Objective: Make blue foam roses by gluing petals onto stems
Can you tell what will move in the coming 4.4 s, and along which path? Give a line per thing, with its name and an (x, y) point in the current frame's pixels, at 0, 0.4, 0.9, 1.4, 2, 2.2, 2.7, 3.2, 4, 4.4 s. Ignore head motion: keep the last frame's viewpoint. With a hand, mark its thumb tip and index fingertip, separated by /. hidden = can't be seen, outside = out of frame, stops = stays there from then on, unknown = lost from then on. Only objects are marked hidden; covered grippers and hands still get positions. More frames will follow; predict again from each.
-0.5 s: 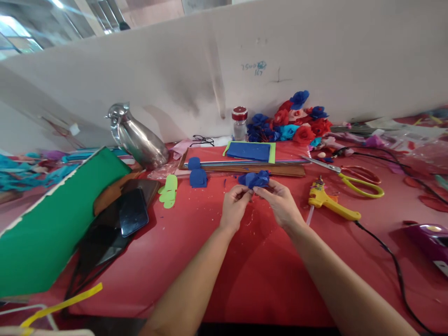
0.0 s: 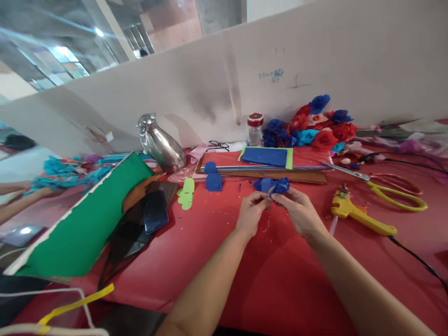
blue foam rose on a stem: (271, 187) (272, 187) (273, 186) (270, 185) (270, 184) (266, 179) (271, 181) (268, 183) (264, 183) (261, 183)
left hand: (274, 198)/(272, 202) (273, 198)/(269, 201) (274, 200)/(269, 202) (269, 199)/(265, 198) (269, 197)/(264, 197) (268, 193)/(265, 194) (265, 192)/(263, 191) (265, 192)/(264, 195) (269, 196)/(267, 195) (266, 194)/(261, 199)

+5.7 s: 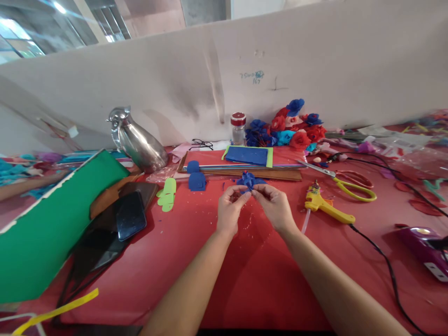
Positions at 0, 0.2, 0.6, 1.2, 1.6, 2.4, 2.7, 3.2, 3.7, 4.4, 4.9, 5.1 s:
left hand: (250, 193)/(247, 190) (251, 194)/(249, 192) (246, 192)/(244, 191) (252, 196)/(251, 198) (251, 197)/(250, 201) (255, 195)/(249, 197) (251, 193)/(247, 193) (250, 195)/(245, 189) (249, 193)/(247, 190) (244, 191)/(241, 197) (246, 189)/(244, 196) (247, 190)/(246, 191)
right hand: (251, 192)/(250, 192) (252, 192)/(251, 194) (250, 196)/(245, 194) (267, 184)/(262, 187) (264, 185)/(263, 189) (267, 183)/(264, 188) (249, 199)/(245, 197) stops

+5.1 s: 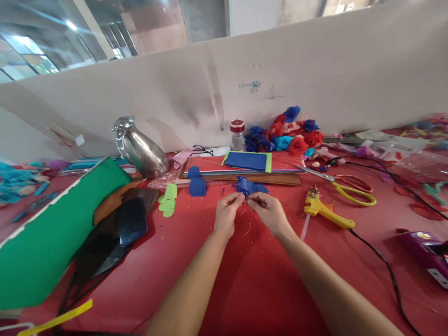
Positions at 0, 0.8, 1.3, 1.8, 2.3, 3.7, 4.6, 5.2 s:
blue foam rose on a stem: (243, 186) (241, 185) (240, 183) (248, 185) (249, 186) (248, 185) (226, 181) (229, 181)
left hand: (245, 196)/(245, 196) (248, 197)/(248, 195) (242, 195)/(242, 193) (250, 198)/(250, 198) (252, 198)/(251, 201) (249, 198)/(248, 193) (230, 190)/(229, 190) (234, 190)/(232, 189)
right hand: (247, 201)/(246, 203) (248, 201)/(244, 201) (247, 200)/(247, 195) (251, 196)/(249, 197) (252, 196)/(250, 197) (250, 198)/(251, 197) (267, 191)/(258, 206) unknown

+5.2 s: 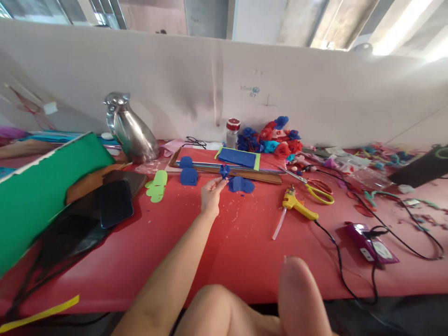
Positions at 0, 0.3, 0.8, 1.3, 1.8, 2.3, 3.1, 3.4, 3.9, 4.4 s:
blue foam rose on a stem: (224, 172) (222, 169) (216, 172) (225, 176) (223, 177) (223, 178) (236, 186) (238, 186) (241, 187) (242, 188)
blue foam petal: (237, 184) (237, 184) (235, 184) (236, 188) (235, 190) (237, 189) (244, 206) stops
yellow hot glue gun: (295, 203) (295, 203) (295, 203) (295, 203) (295, 203) (295, 203) (297, 201) (297, 199) (272, 210) (272, 210)
left hand: (227, 180)/(226, 179) (225, 179)/(223, 179) (221, 178)/(218, 183) (234, 186)/(230, 180) (233, 186)/(229, 185) (235, 187)/(229, 188) (240, 200)/(238, 199) (239, 201)/(237, 200) (240, 202)/(238, 201) (240, 207)/(238, 202)

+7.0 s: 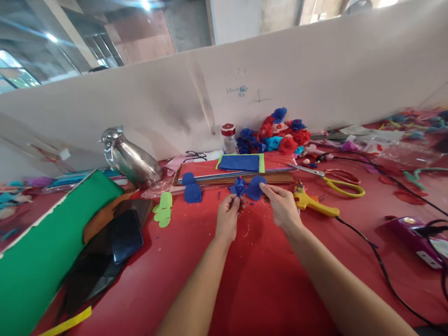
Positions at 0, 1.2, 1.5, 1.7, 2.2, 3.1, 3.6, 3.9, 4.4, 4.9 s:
blue foam petal: (256, 186) (257, 188) (256, 189) (255, 189) (254, 190) (250, 192) stops
left hand: (241, 196)/(242, 201) (252, 202)/(249, 203) stops
right hand: (260, 184)/(258, 191) (259, 186)/(253, 190) (258, 186)/(252, 192) (256, 187)/(251, 193) (255, 188)/(252, 197) (259, 199)/(253, 198) (254, 200)/(251, 198) (252, 199)/(249, 198) (253, 200)/(248, 199) (249, 201)/(249, 200)

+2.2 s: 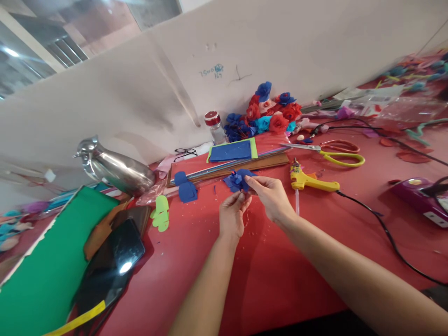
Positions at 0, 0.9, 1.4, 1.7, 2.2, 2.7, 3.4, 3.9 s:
right hand: (245, 177)/(244, 188) (252, 188)/(245, 188) (247, 190)/(244, 188) (245, 190)/(243, 189) (246, 190)/(242, 190) (242, 192)/(242, 190) (238, 193)/(242, 189) (238, 190)/(241, 188)

